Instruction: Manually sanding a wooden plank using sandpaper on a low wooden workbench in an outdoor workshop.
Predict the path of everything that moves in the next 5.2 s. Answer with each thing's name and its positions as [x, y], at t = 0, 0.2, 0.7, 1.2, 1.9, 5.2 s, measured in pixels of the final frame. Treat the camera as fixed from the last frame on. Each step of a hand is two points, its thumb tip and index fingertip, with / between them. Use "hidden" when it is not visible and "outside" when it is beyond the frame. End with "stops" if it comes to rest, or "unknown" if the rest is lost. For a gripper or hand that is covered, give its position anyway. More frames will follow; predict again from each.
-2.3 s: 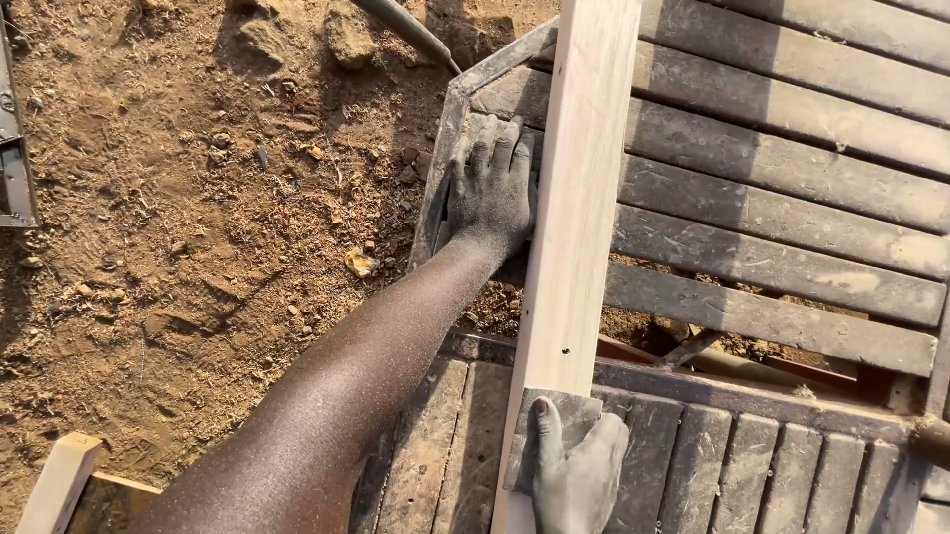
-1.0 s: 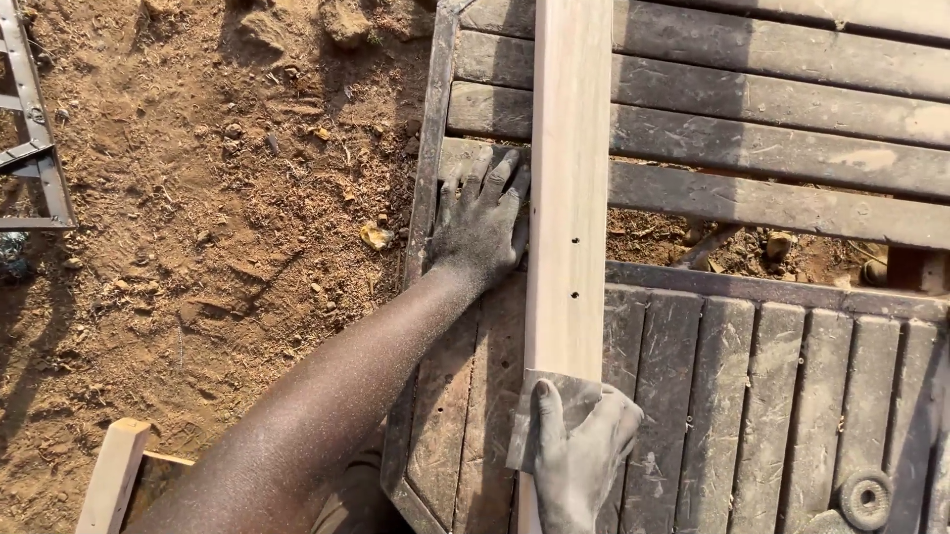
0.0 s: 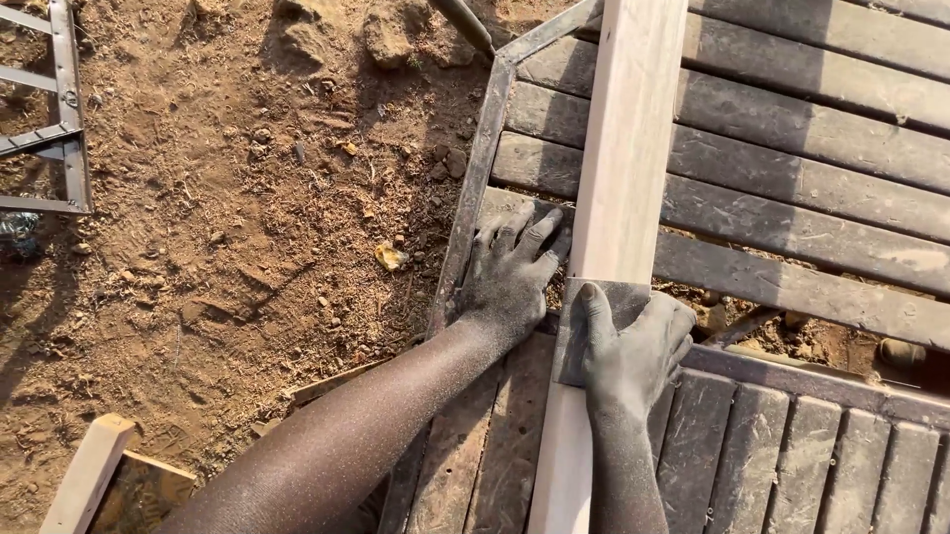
long pale wooden plank with drilled holes: [612, 260] [612, 260] [612, 260] [612, 260] [612, 260] [569, 282]
folded gray and teal sandpaper: [601, 323] [592, 398] [614, 318] [626, 275] [622, 162] hidden
left hand: [540, 270]/[561, 249] [535, 281]/[548, 270] [540, 262]/[552, 265] [569, 94]/[568, 50] [558, 87]/[569, 56] [692, 253]/[618, 236]
right hand: [597, 287]/[637, 312] [590, 365]/[627, 379] [610, 280]/[640, 305] [619, 237]/[641, 266] [620, 117]/[647, 159] unknown

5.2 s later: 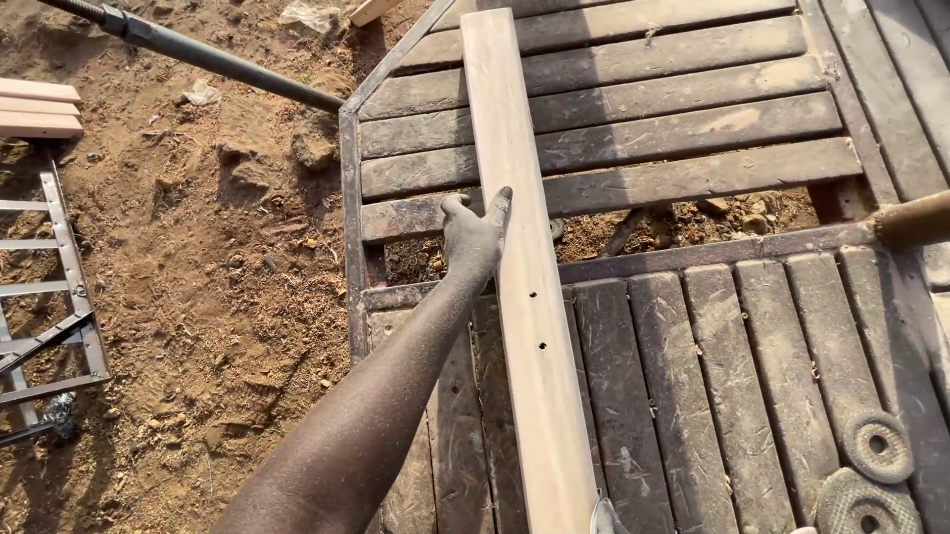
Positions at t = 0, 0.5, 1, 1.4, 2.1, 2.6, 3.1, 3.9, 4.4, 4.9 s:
long pale wooden plank with drilled holes: [528, 282] [482, 274] [495, 262] [501, 248] [502, 230] [506, 220] [496, 225] [495, 229] [491, 231] [487, 237]
folded gray and teal sandpaper: hidden hidden [510, 315] [503, 234] [477, 157] [522, 85] [527, 102] [529, 114] [483, 169] [460, 108]
thin wood splinter: hidden hidden hidden hidden hidden [514, 93] [487, 110] [629, 111] stops
left hand: [510, 188]/[468, 203] [434, 149]/[420, 150] [422, 125]/[421, 145] [420, 114]/[422, 135] [416, 106]/[419, 127] [419, 108]/[422, 124] [416, 98]/[417, 120] [413, 100]/[416, 121] [414, 108]/[418, 130] [416, 112]/[418, 133]

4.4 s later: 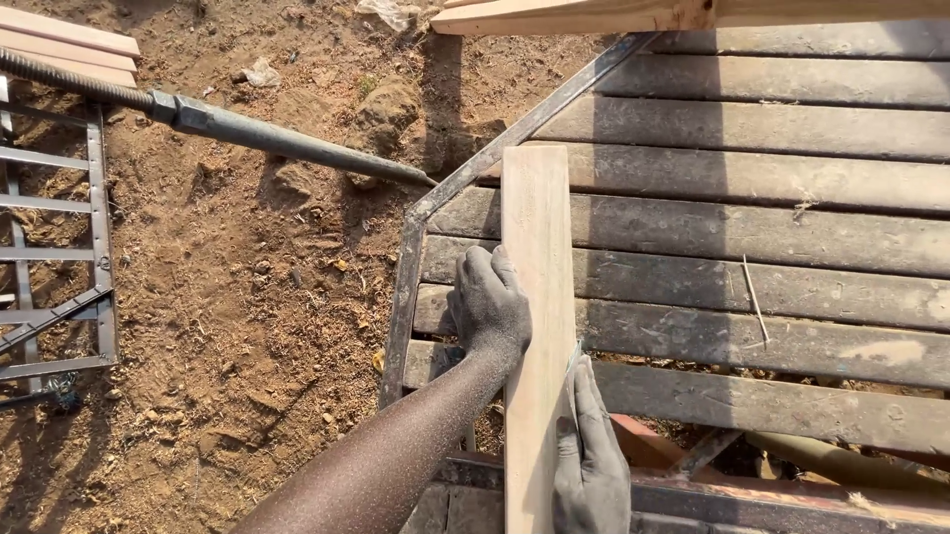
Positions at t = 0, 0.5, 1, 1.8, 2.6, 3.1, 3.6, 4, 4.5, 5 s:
long pale wooden plank with drilled holes: [543, 349] [535, 348] [539, 333] [553, 330] [552, 351] [531, 482] outside outside outside outside
folded gray and teal sandpaper: [573, 378] [558, 281] [567, 276] [569, 128] [532, 392] outside outside outside outside outside
left hand: [498, 251]/[495, 270] [499, 252]/[495, 270] [504, 245]/[497, 266] [508, 258]/[504, 278] [503, 257]/[497, 278] [509, 245]/[491, 259] [537, 341]/[520, 310] [589, 513]/[575, 477] outside [583, 520]/[584, 503]
right hand: [569, 414]/[581, 359] [571, 354]/[560, 272] [573, 318]/[567, 265] [573, 171]/[569, 125] [517, 437]/[555, 389] outside outside outside outside outside

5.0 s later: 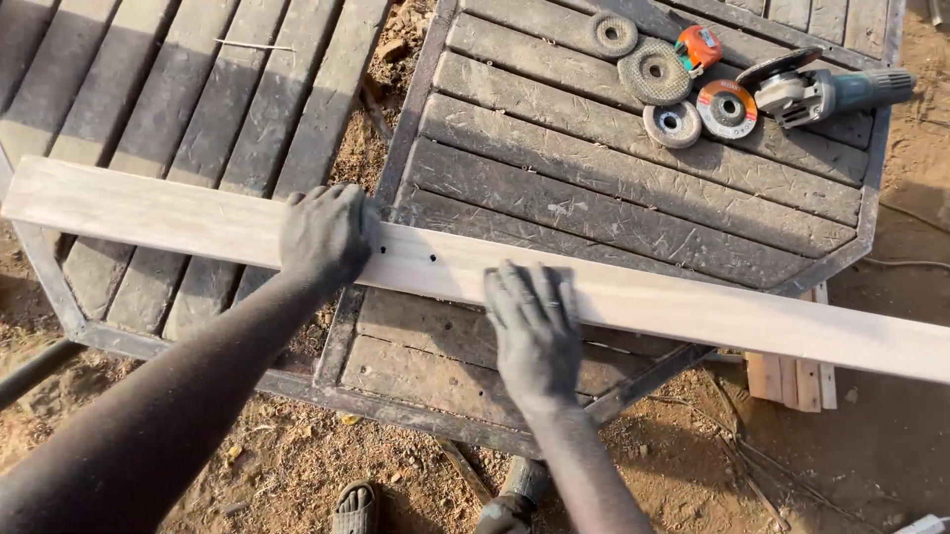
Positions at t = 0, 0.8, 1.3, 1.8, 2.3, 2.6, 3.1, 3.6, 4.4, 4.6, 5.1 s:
long pale wooden plank with drilled holes: [475, 273] [446, 264] [455, 273] [466, 273] [452, 278] [457, 269] [504, 283] [541, 283] [577, 295] [574, 290] [569, 297]
folded gray and teal sandpaper: [534, 292] [499, 278] [628, 329] [655, 347] [541, 368] [693, 350] [597, 302] [507, 305] [724, 360] [819, 368] [818, 374]
left hand: [374, 214]/[367, 212] [353, 209]/[338, 216] [352, 209]/[334, 221] [354, 209]/[335, 222] [346, 209]/[333, 226] [350, 206]/[338, 221] [346, 209]/[332, 228] [343, 208]/[326, 228] [337, 209]/[327, 230] stops
right hand: [505, 302]/[510, 285] [475, 295]/[475, 266] [587, 339]/[589, 318] [582, 339]/[594, 316] [522, 374]/[535, 347] [668, 365]/[685, 338] [581, 324]/[577, 301] [483, 322]/[487, 305] [678, 366]/[690, 342] [753, 360]/[774, 339] [758, 373]/[764, 348]

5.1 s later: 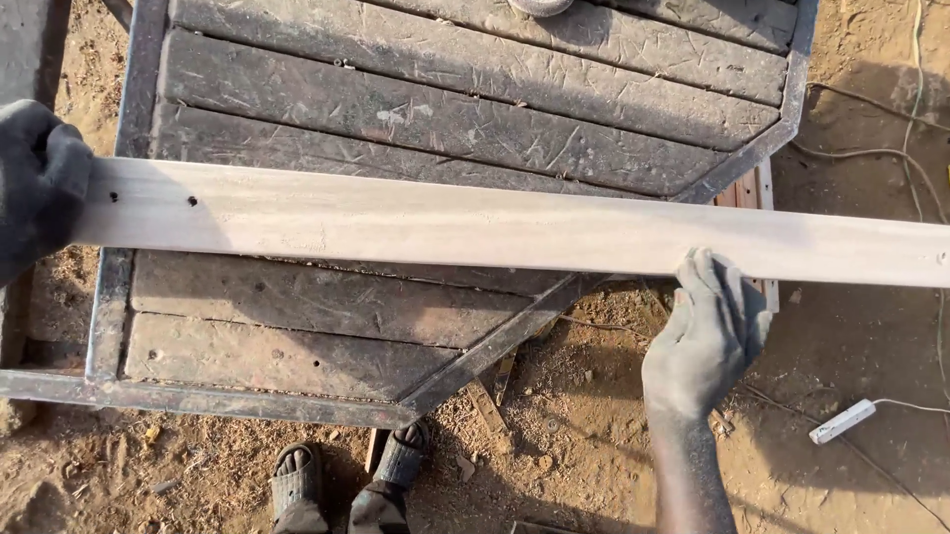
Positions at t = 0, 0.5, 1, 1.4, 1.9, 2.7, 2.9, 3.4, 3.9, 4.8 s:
long pale wooden plank with drilled holes: [445, 225] [438, 222] [419, 223] [353, 217] [253, 203] [140, 210] [95, 212] [69, 207] stops
folded gray and teal sandpaper: [727, 294] [700, 295] [790, 285] [410, 233] [306, 234] [22, 234] outside outside outside outside
left hand: [70, 126]/[67, 164] [69, 126]/[63, 167] [70, 127]/[57, 157] [63, 131]/[62, 157] [81, 146]/[59, 149] outside outside outside outside outside
right hand: [661, 298]/[666, 267] [655, 304]/[659, 275] [756, 281]/[778, 257] [365, 264]/[360, 215] [258, 244]/[255, 200] unknown

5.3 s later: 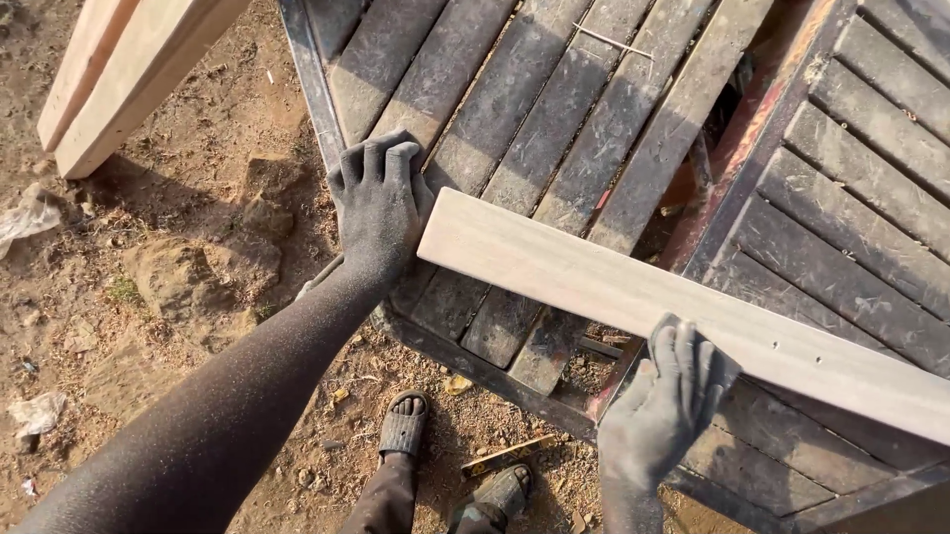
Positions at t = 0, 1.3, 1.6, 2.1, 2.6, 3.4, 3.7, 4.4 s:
folded gray and teal sandpaper: [705, 371] [645, 352] [724, 339] [719, 351] [570, 323] [632, 292] [731, 304] [500, 231]
right hand: [628, 354]/[648, 323] [646, 354]/[694, 357] [734, 347]/[820, 333] [678, 359]/[714, 312] [560, 340]/[560, 307] [577, 281]/[612, 251] [662, 295]/[694, 267] [441, 243]/[461, 204]

